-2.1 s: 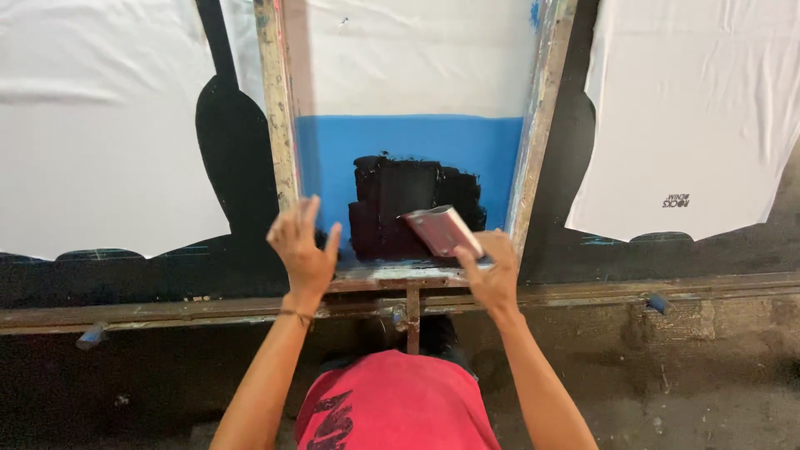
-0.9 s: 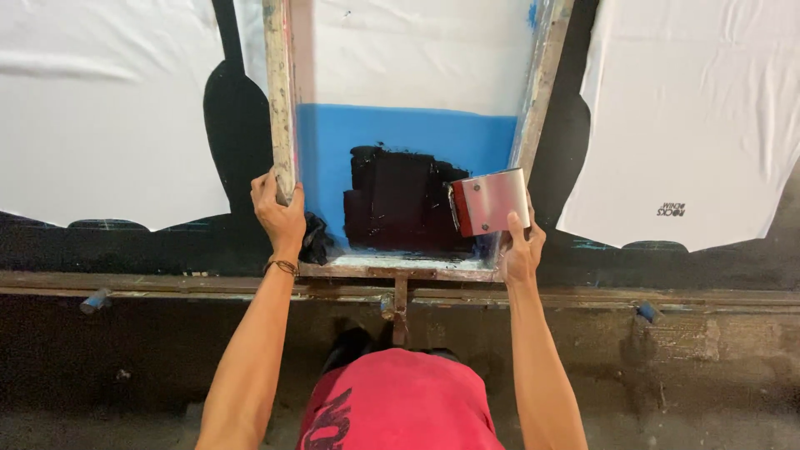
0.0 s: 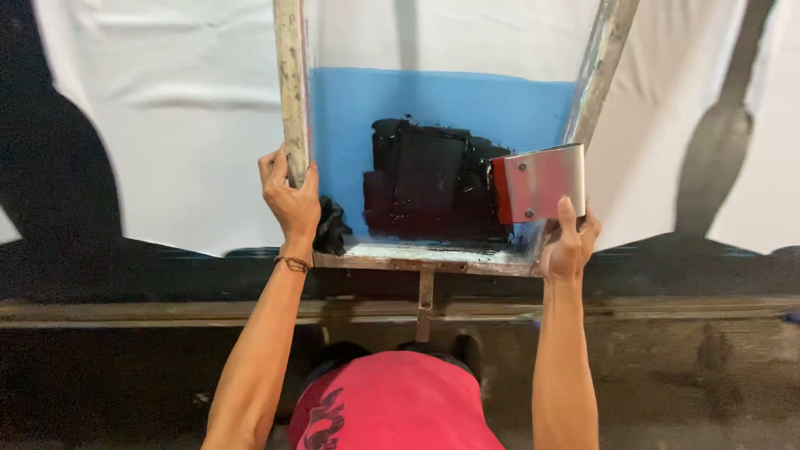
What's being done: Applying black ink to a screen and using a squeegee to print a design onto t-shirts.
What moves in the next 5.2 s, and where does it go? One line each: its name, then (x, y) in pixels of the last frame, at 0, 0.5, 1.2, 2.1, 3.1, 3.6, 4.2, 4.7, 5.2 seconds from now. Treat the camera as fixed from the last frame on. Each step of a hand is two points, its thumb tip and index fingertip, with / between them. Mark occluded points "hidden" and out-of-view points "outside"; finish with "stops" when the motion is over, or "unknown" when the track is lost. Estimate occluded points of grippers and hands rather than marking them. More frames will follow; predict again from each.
metal squeegee with red blade: (538, 185) (541, 186) (538, 190) (530, 192) (524, 196) (531, 189) stops
right hand: (561, 186)/(554, 197) (570, 193)/(564, 197) (562, 199)/(567, 178) (553, 203)/(569, 176) (550, 202)/(572, 174) (553, 198)/(564, 172) stops

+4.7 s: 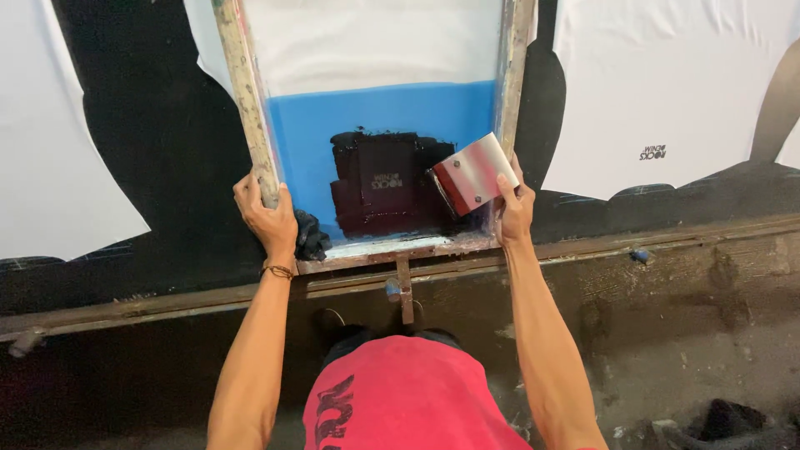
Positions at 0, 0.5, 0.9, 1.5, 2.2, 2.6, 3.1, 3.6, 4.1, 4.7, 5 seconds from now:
metal squeegee with red blade: (475, 172) (476, 173) (405, 188) (394, 223) (390, 211) (391, 192) (389, 206) (399, 230) (480, 174) (481, 167) (476, 171)
left hand: (280, 183)/(257, 159) (281, 184)/(259, 162) (374, 202)/(359, 167) (372, 235)/(377, 229) (369, 222)/(372, 218) (371, 203)/(372, 200) (367, 220)/(372, 212) (371, 239)/(372, 223) (286, 183)/(258, 165) stops
right hand: (494, 178)/(499, 157) (492, 175)/(500, 151) (417, 200)/(422, 189) (421, 238)/(412, 227) (418, 225)/(407, 213) (419, 202)/(410, 193) (415, 216)/(406, 208) (425, 243)/(419, 231) (496, 188)/(495, 177) (492, 180)/(508, 153) (485, 182)/(500, 157)

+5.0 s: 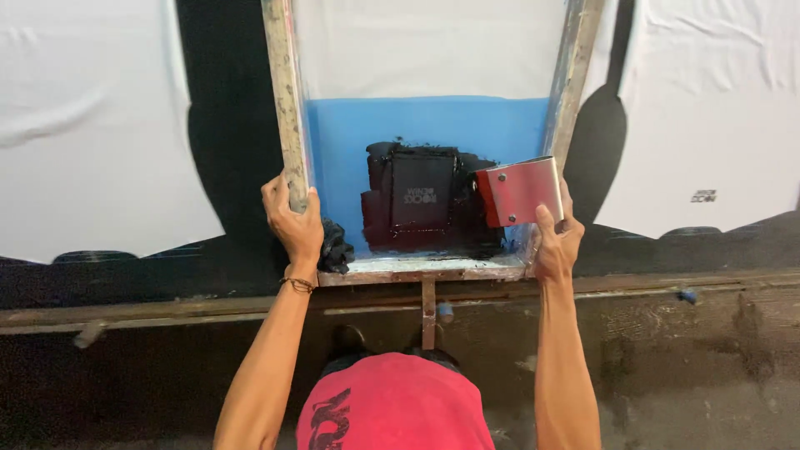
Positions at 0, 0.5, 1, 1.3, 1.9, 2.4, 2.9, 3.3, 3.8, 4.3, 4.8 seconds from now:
right hand: (530, 206)/(547, 180) (532, 207)/(550, 179) (534, 209)/(546, 186) (533, 208)/(543, 183) (531, 207)/(541, 185) (532, 203)/(539, 183) (529, 205)/(534, 186) (529, 207)/(532, 189) (530, 209)/(538, 189) (536, 208)/(536, 193) (531, 208)/(528, 202)

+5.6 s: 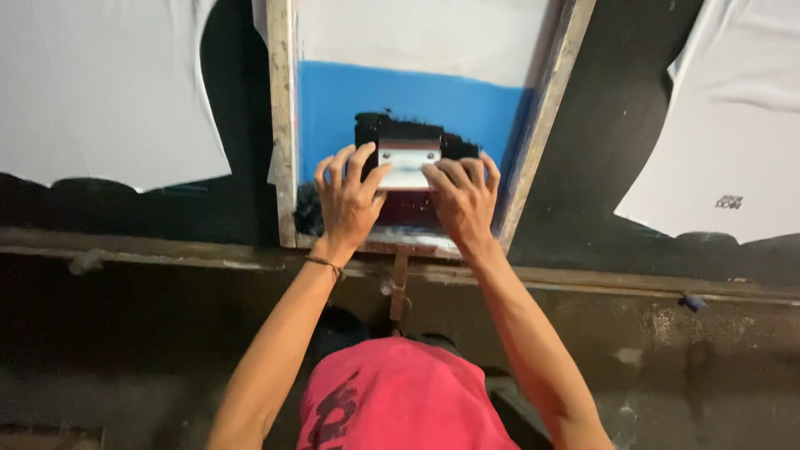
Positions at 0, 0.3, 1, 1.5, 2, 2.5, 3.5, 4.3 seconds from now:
metal squeegee with red blade: (409, 164) (407, 168) (405, 168) (398, 205) (409, 155) (402, 205) (496, 178) (503, 173)
left hand: (387, 176)/(387, 165) (385, 178)/(384, 174) (378, 173)/(382, 170) (366, 219)/(377, 210) (381, 168)/(385, 158) (368, 222)/(380, 208) (303, 146)/(275, 119) (300, 145)/(280, 121)
right hand: (424, 181)/(425, 169) (417, 184)/(426, 175) (425, 181)/(429, 176) (415, 221)/(415, 214) (426, 171)/(431, 164) (421, 222)/(419, 212) (506, 195)/(510, 184) (513, 190)/(523, 172)

